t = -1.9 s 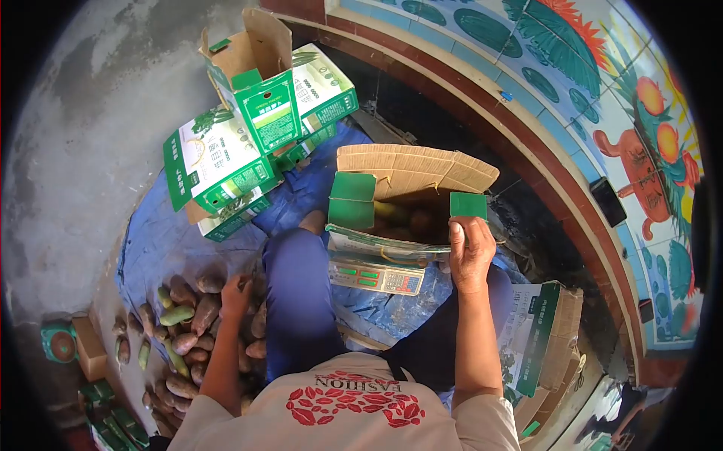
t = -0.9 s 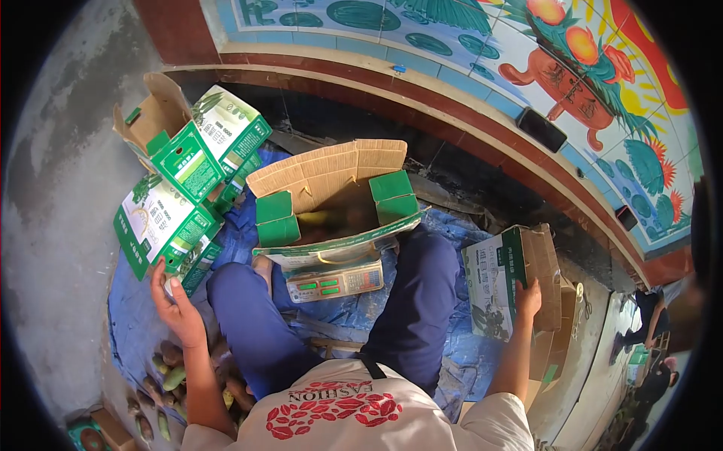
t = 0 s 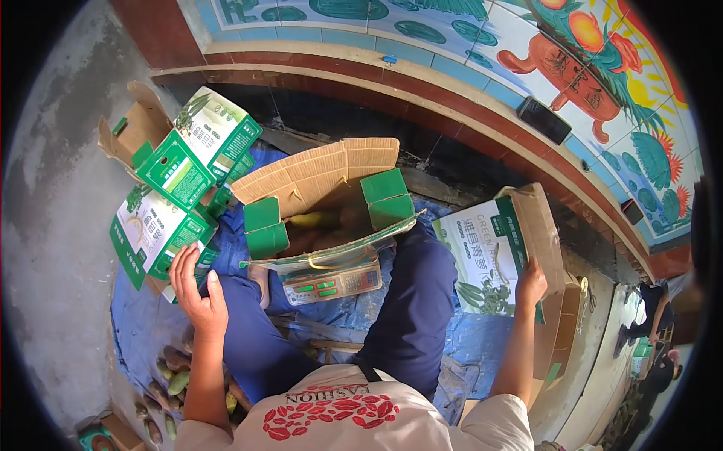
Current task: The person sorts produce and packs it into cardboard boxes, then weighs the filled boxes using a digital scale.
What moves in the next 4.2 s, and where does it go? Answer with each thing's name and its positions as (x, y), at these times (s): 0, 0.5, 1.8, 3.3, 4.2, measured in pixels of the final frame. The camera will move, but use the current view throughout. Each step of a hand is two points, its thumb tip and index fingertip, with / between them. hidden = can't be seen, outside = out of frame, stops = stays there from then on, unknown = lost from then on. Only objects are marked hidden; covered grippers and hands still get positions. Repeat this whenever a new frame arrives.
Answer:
green and white cardboard box with printed green flap: (499, 255) (489, 218) (483, 194) (487, 207) (482, 210)
left hand: (210, 270)/(196, 249) (211, 271)/(198, 249) (211, 268)/(202, 246) (217, 268)/(205, 247) (224, 264)/(215, 242)
right hand: (528, 262)/(529, 263) (497, 245)/(495, 242) (494, 212)/(491, 212) (491, 233)/(488, 233) (507, 198)/(503, 197)

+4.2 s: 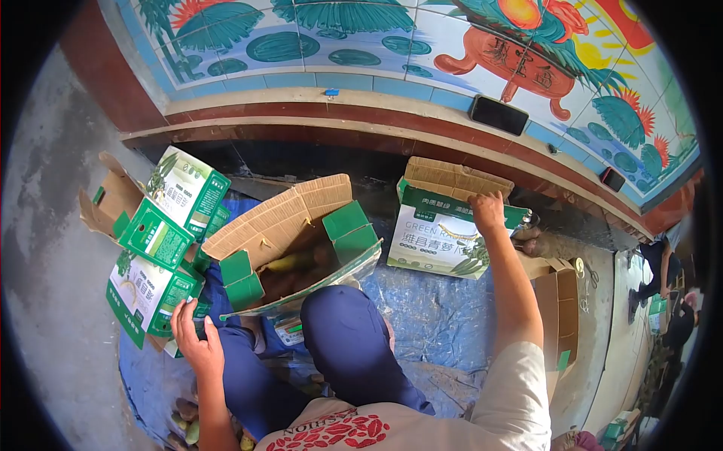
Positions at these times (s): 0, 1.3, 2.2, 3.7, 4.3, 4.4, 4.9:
green and white cardboard box with printed green flap: (450, 222) (448, 230) (447, 221) (443, 225) (422, 240) stops
left hand: (204, 320)/(192, 302) (204, 320)/(194, 303) (208, 315)/(201, 298) (202, 322)/(195, 306) (169, 346)/(159, 332) (164, 350)/(154, 337) (215, 391)/(205, 385)
right hand: (475, 204)/(471, 203) (469, 235)/(473, 219) (470, 204)/(474, 198) (464, 240)/(471, 237) (409, 221)/(412, 218) (401, 220)/(404, 216) (318, 217)/(318, 211)

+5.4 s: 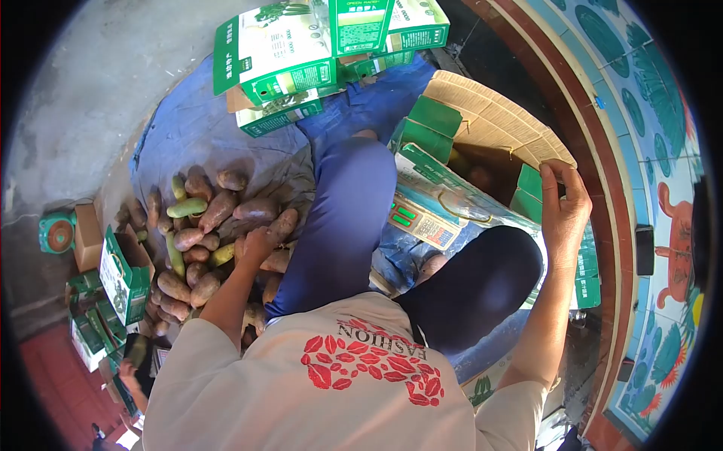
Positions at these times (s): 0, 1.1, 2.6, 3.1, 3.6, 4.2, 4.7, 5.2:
long reddish-brown radish: (282, 225) (281, 232) (361, 95) (424, 142) (463, 178) stops
left hand: (273, 236)/(269, 230) (276, 254)/(268, 240) (371, 121)/(350, 85) (487, 155)/(480, 128) (451, 134)/(449, 120) (458, 147)/(450, 133) (445, 128)/(442, 116) (308, 95)/(305, 85)
right hand: (547, 167)/(549, 164) (525, 176)/(526, 172) (538, 182)/(542, 185) (550, 189)/(553, 192) (555, 191)/(557, 192) (544, 181)/(546, 181) (524, 159)/(526, 161) (535, 174)/(536, 171)

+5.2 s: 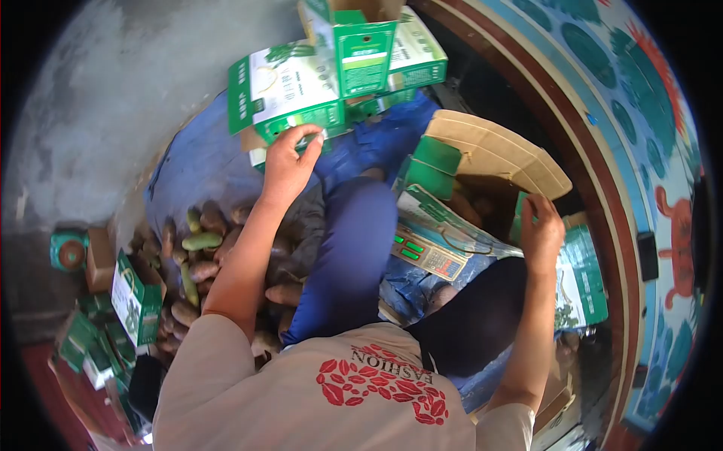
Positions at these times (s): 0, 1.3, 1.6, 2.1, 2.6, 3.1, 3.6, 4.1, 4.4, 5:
long greyish-brown radish: hidden (315, 306) (311, 301) (299, 258) (296, 252) (391, 146) (511, 193) (426, 195) (409, 195) (409, 195)
left hand: (320, 142)/(317, 132) (322, 282)/(310, 275) (323, 295)/(311, 276) (306, 259)/(288, 246) (303, 259)/(283, 247) (357, 159)/(335, 114) (500, 195)/(490, 157) (461, 211)/(460, 195) (449, 234)/(444, 210) (448, 216)/(443, 209)
right hand: (528, 201)/(529, 198) (527, 208)/(528, 206) (526, 204)/(528, 203) (534, 210)/(536, 209) (542, 220)/(544, 219) (546, 217)/(548, 217) (551, 225)/(553, 225) (545, 208)/(545, 208) (552, 185)/(556, 175) (545, 154)/(546, 146)

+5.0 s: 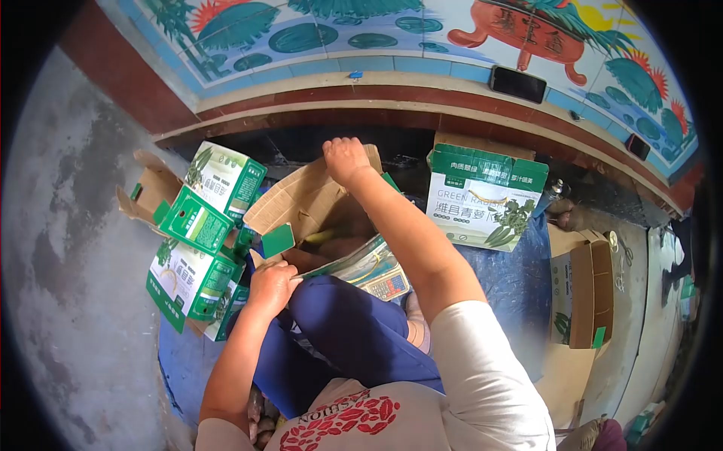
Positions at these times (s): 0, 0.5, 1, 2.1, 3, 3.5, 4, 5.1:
green and white cardboard box with creased brown lid: (325, 220) (339, 234) (457, 272) (535, 359) (535, 359) (535, 359) hidden hidden
cardboard box with plain brown flaps and yellow handles: (582, 293) (582, 293) (582, 293) (586, 290) (614, 200) (314, 221) (328, 235) (331, 237)
left hand: (301, 281)/(292, 280) (303, 284)/(294, 285) (408, 312)/(410, 312) (371, 259)/(376, 251) (273, 229)/(275, 224) (199, 246)/(213, 238) (251, 246)/(239, 233) (265, 238)/(255, 226)
right hand: (331, 156)/(328, 149) (356, 191)/(355, 190) (515, 249)/(520, 250) (587, 317)/(591, 310) (635, 273)/(642, 265) (371, 221)/(367, 220) (366, 250)/(363, 248) (371, 222)/(376, 214)

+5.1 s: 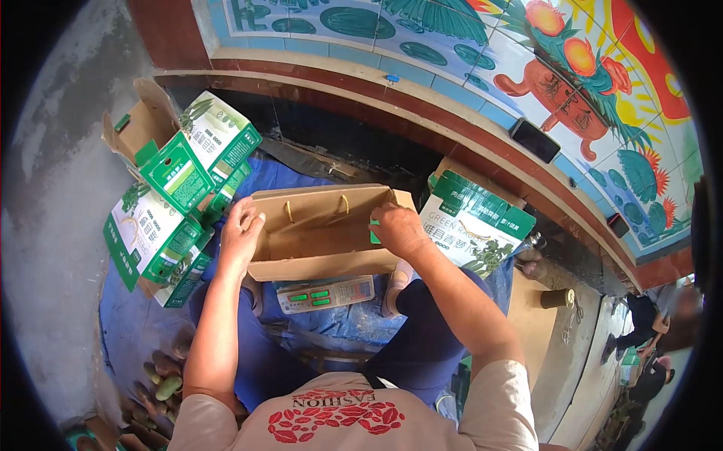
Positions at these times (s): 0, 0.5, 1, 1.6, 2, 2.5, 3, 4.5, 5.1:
cardboard box with plain brown flaps and yellow handles: (325, 231) (319, 230) (315, 229) (315, 229) (314, 230) (319, 231) (318, 230) (319, 238) (301, 244)
left hand: (262, 216)/(251, 199) (260, 221)/(249, 203) (256, 221)/(245, 205) (255, 221)/(247, 206) (254, 222)/(246, 209) (259, 220)/(252, 207) (258, 218)/(252, 205) (217, 340)/(214, 338) (238, 397)/(233, 400)
right hand: (372, 228)/(379, 221) (369, 223)/(378, 217) (352, 251)/(358, 241) (355, 254)/(349, 253) (356, 256)/(351, 255) (359, 258)/(354, 258) (353, 258)/(348, 256) (355, 267)/(349, 259) (343, 266)/(334, 257)

